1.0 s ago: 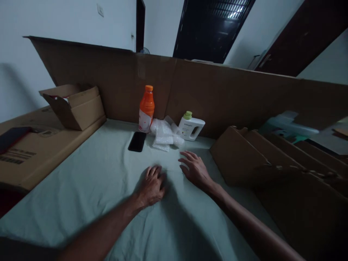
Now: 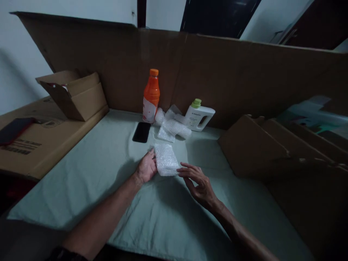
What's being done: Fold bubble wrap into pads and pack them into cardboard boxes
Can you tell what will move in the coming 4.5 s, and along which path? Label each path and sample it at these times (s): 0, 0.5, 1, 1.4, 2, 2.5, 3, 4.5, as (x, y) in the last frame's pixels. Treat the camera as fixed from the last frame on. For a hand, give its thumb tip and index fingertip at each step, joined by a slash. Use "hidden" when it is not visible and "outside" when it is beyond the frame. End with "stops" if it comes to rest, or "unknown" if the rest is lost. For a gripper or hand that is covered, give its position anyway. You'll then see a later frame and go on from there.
bubble wrap strip: (166, 159) (176, 179) (177, 176) (186, 181) (189, 171) (197, 197) (206, 210) (206, 210)
cardboard box with white carton: (250, 149) (250, 149) (250, 149) (250, 149) (250, 149) (250, 149) (247, 149) (195, 153)
left hand: (156, 148)/(161, 152) (174, 170)/(172, 167) (171, 165)/(173, 172) (180, 184)/(181, 184) (146, 163)/(148, 159) (146, 187)/(145, 177) (141, 175)/(137, 171) (176, 153)/(182, 146)
right hand: (184, 177)/(178, 177) (184, 179)/(181, 171) (184, 184)/(179, 176) (189, 184)/(185, 175) (222, 180)/(228, 184) (248, 204)/(250, 199) (263, 150)/(265, 156) (192, 195)/(196, 170)

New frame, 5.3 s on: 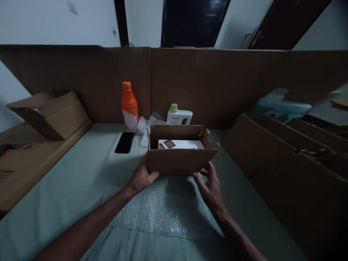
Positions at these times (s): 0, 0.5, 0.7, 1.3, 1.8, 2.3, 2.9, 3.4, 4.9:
bubble wrap strip: (160, 212) (160, 212) (160, 212) (158, 231) (154, 222) outside hidden outside (156, 235)
left hand: (157, 172)/(154, 151) (148, 177)/(146, 156) (142, 206)/(149, 189) (130, 221)/(137, 209) (106, 203)/(106, 196) (127, 189)/(132, 176) outside/(161, 247) (149, 245)/(153, 211) (151, 233)/(153, 216)
right hand: (194, 170)/(201, 156) (199, 175)/(204, 161) (189, 199)/(185, 186) (210, 216)/(204, 206) (197, 209)/(197, 208) outside outside outside (173, 260)/(169, 241)

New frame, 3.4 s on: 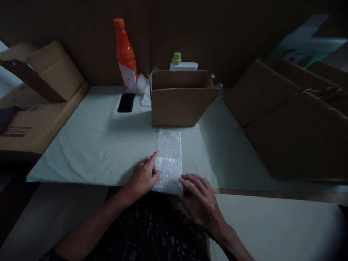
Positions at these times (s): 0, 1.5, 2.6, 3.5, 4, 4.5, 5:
bubble wrap strip: (168, 162) (166, 157) (164, 165) (195, 126) (167, 82) (158, 87) hidden
left hand: (157, 170)/(159, 151) (157, 163)/(159, 153) (155, 164)/(155, 144) (157, 109)/(154, 88) (157, 101)/(158, 98) (155, 104)/(158, 101) (158, 112)/(153, 93)
right hand: (182, 194)/(178, 180) (174, 176)/(171, 165) (167, 167)/(168, 161) (204, 125)/(204, 125) (171, 74)/(175, 76) (156, 89)/(158, 92) unknown

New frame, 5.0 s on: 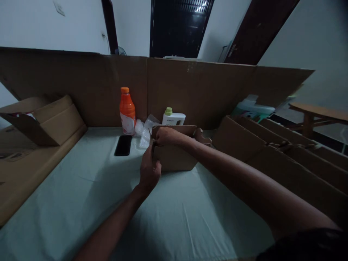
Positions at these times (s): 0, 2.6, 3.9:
cardboard box with white carton: (178, 152) (145, 200) (99, 174)

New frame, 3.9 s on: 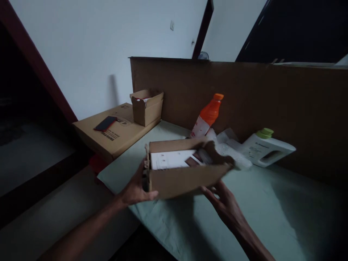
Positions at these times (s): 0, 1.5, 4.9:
cardboard box with white carton: (185, 169) (122, 120) (122, 120)
cardboard box with red packet: outside outside (304, 211)
left hand: (157, 191)/(153, 162) (158, 211)/(163, 195) (213, 193)/(223, 175)
right hand: (201, 184)/(201, 174) (176, 229)/(175, 212) (298, 246)/(299, 245)

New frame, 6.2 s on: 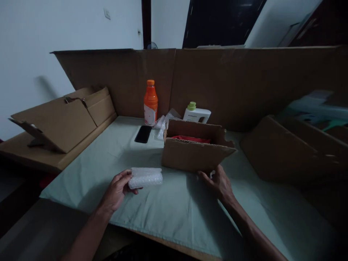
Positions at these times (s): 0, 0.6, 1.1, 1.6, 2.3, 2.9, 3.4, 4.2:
cardboard box with red packet: (195, 149) (188, 139) (184, 136) stops
bubble wrap strip: (146, 177) (149, 173) (166, 188) (181, 173) (178, 192) (171, 190) (172, 195) (176, 216)
left hand: (135, 174)/(134, 174) (140, 171)/(139, 172) (157, 181)/(156, 183) (168, 190)/(168, 191) (150, 176)/(150, 159) (142, 196)/(148, 181) (136, 177)/(137, 176) (155, 249)/(174, 231)
right hand: (201, 171)/(208, 164) (191, 158)/(198, 155) (176, 184)/(176, 174) (207, 152)/(206, 153) (221, 197)/(226, 186) (208, 204)/(204, 192) (211, 199)/(212, 199) outside/(181, 253)

